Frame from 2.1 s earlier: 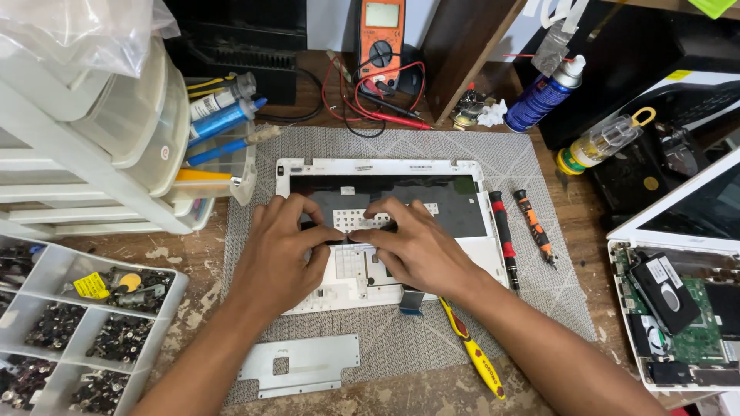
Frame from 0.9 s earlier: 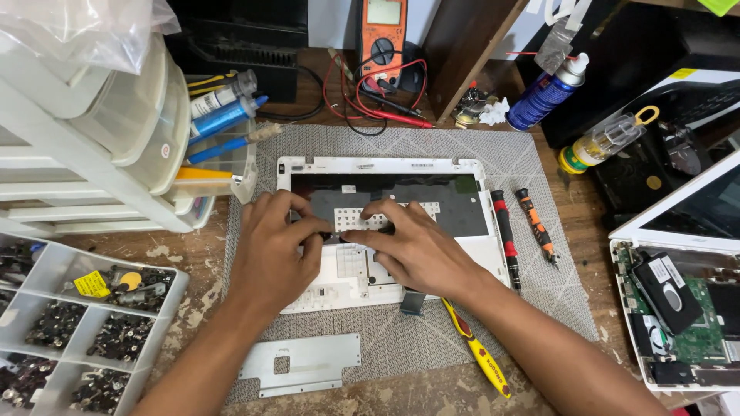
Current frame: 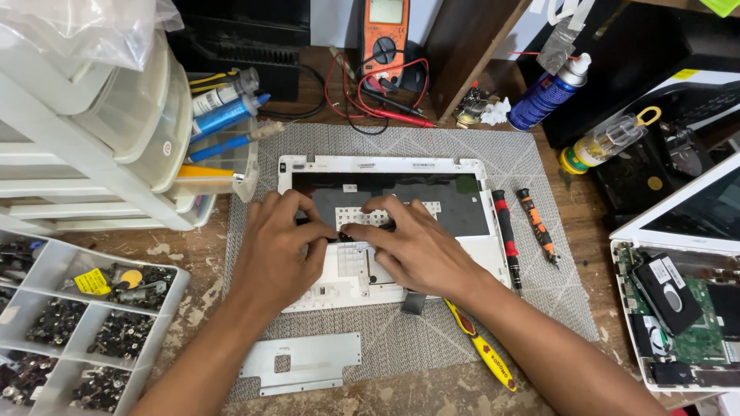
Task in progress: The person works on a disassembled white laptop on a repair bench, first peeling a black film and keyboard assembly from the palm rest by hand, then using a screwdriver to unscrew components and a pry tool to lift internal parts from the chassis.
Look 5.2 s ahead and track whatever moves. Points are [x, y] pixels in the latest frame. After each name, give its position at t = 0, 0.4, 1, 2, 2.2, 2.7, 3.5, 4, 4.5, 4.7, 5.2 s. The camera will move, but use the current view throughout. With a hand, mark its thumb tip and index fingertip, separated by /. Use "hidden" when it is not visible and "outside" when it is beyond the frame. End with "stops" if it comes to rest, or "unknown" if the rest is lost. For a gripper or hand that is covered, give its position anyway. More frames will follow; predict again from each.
strip of black film: [343, 236] [346, 235] [348, 235] [365, 235] [368, 234] [368, 234] [363, 235] [363, 235] [357, 236] [359, 235] [352, 236]
right hand: [384, 244]/[350, 235] [383, 242]/[350, 232] [382, 245]/[357, 244] [386, 238]/[370, 238] [388, 232]/[377, 242] [389, 232]/[377, 242] [390, 237]/[370, 239] [389, 237]/[369, 240] [390, 241]/[364, 242] [389, 241]/[367, 242] [389, 245]/[359, 242]

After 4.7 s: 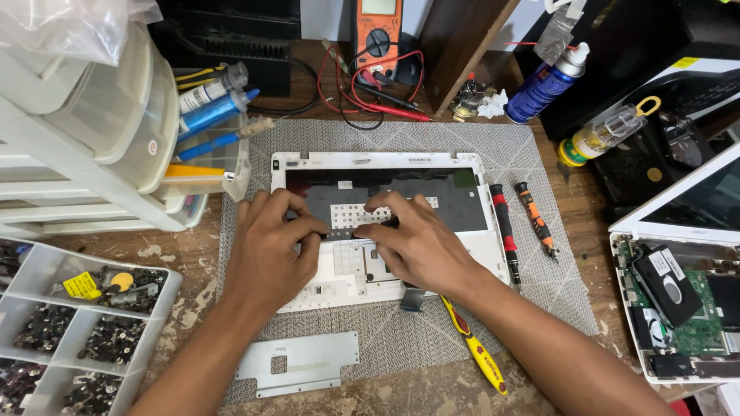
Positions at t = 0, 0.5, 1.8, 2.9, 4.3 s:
right hand: [385, 238]/[362, 240] [385, 242]/[355, 239] [385, 245]/[351, 239] [382, 241]/[353, 228] [383, 244]/[349, 238]

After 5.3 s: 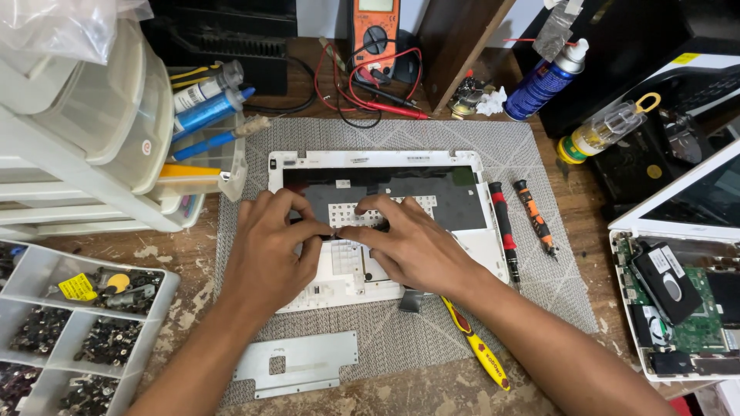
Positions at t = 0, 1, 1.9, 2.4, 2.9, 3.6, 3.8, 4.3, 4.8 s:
strip of black film: [338, 232] [335, 233] [345, 232] [349, 232] [353, 233] [357, 233] stops
right hand: [383, 242]/[347, 239] [379, 244]/[345, 239] [380, 241]/[353, 235] [380, 241]/[358, 239] [381, 238]/[362, 236] [380, 236]/[365, 236] stops

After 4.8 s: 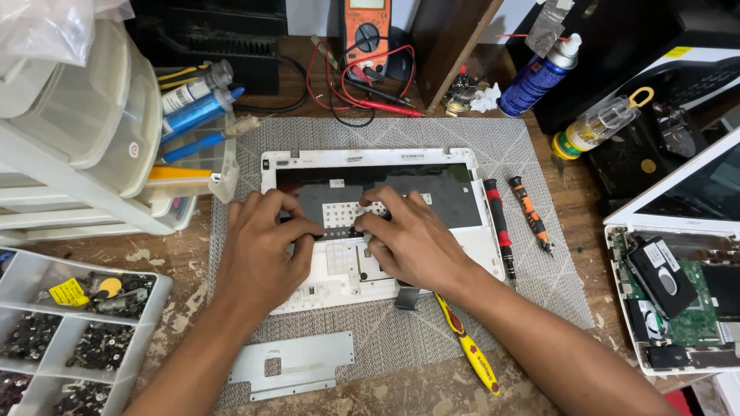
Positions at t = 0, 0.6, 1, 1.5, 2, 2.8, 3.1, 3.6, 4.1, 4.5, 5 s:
yellow-handled small brush: [465, 341] [465, 341] [465, 341] [465, 341] [465, 341] [465, 341] [482, 333] [470, 277] [513, 254] [502, 257] [501, 234]
strip of black film: [356, 231] [354, 230] [357, 230] [358, 229] [412, 185] [542, 222] [527, 243] stops
black ribbon cable with blue end: [406, 297] [406, 297] [406, 297] [406, 297] [406, 297] hidden hidden hidden [419, 273] [405, 241] [403, 233]
left hand: [300, 230]/[315, 241] [299, 231]/[314, 241] [299, 230]/[314, 240] [301, 230]/[314, 239] [287, 224]/[317, 205] [434, 337]/[463, 329] [455, 319]/[463, 317] [439, 278]/[435, 261] [410, 282]/[420, 257] [395, 245]/[402, 225] [384, 232]/[395, 216]
right hand: [376, 231]/[365, 233] [374, 237]/[365, 238] [375, 233]/[366, 237] [376, 229]/[365, 235] [417, 187]/[399, 178] [544, 234]/[532, 218] [539, 228]/[533, 208] [487, 290]/[464, 280] [496, 257]/[500, 258] [483, 262]/[496, 266] [477, 237]/[490, 237]

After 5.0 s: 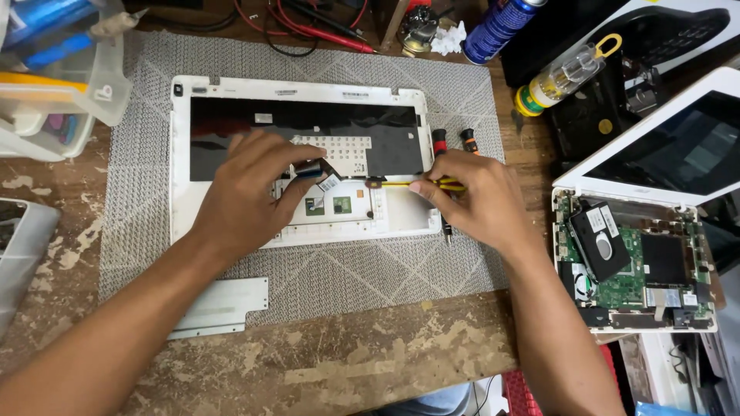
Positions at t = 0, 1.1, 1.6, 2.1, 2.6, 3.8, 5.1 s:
yellow-handled small brush: [437, 185] [392, 208] [403, 198] [424, 193] [380, 229] [400, 213] [465, 181]
black ribbon cable with blue end: [312, 170] [313, 167] [313, 167] [315, 165] [320, 169] [328, 183] [354, 209]
left hand: [311, 173]/[320, 155] [313, 172]/[324, 152] [314, 175]/[325, 154] [320, 175]/[325, 152] [313, 176]/[327, 154] [319, 175]/[330, 168] [344, 216]/[352, 198]
right hand: [413, 187]/[427, 187] [377, 215]/[389, 224] [386, 202]/[399, 208] [409, 189]/[420, 195] [375, 234]/[370, 225] [389, 217]/[395, 221] [458, 188]/[463, 178]

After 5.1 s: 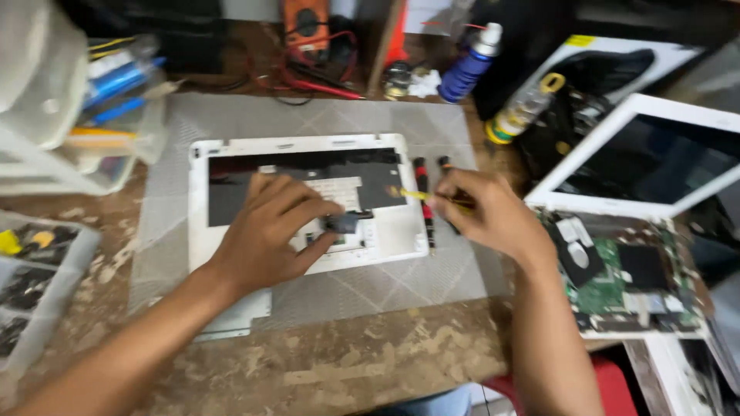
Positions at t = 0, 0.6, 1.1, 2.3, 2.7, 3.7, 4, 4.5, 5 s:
yellow-handled small brush: [439, 199] [475, 239] [419, 167] stops
red and black screwdriver: [425, 202] [425, 202] [423, 202] [402, 193] [396, 197] [383, 205] [380, 204] [381, 210] [390, 205]
left hand: [334, 230]/[339, 213] [347, 257]/[367, 232] [336, 239]/[339, 244] [356, 262]/[353, 232] [356, 258]/[353, 230] [356, 259]/[352, 224] [355, 259]/[353, 225] [357, 258]/[352, 224] [356, 258]/[353, 231]
right hand: [432, 204]/[436, 196] [429, 210]/[434, 194] [420, 215]/[419, 187] [388, 212]/[429, 160] [382, 216]/[418, 170] [380, 215]/[398, 186] [373, 220]/[394, 180] [382, 223]/[392, 192] [374, 233]/[408, 179]

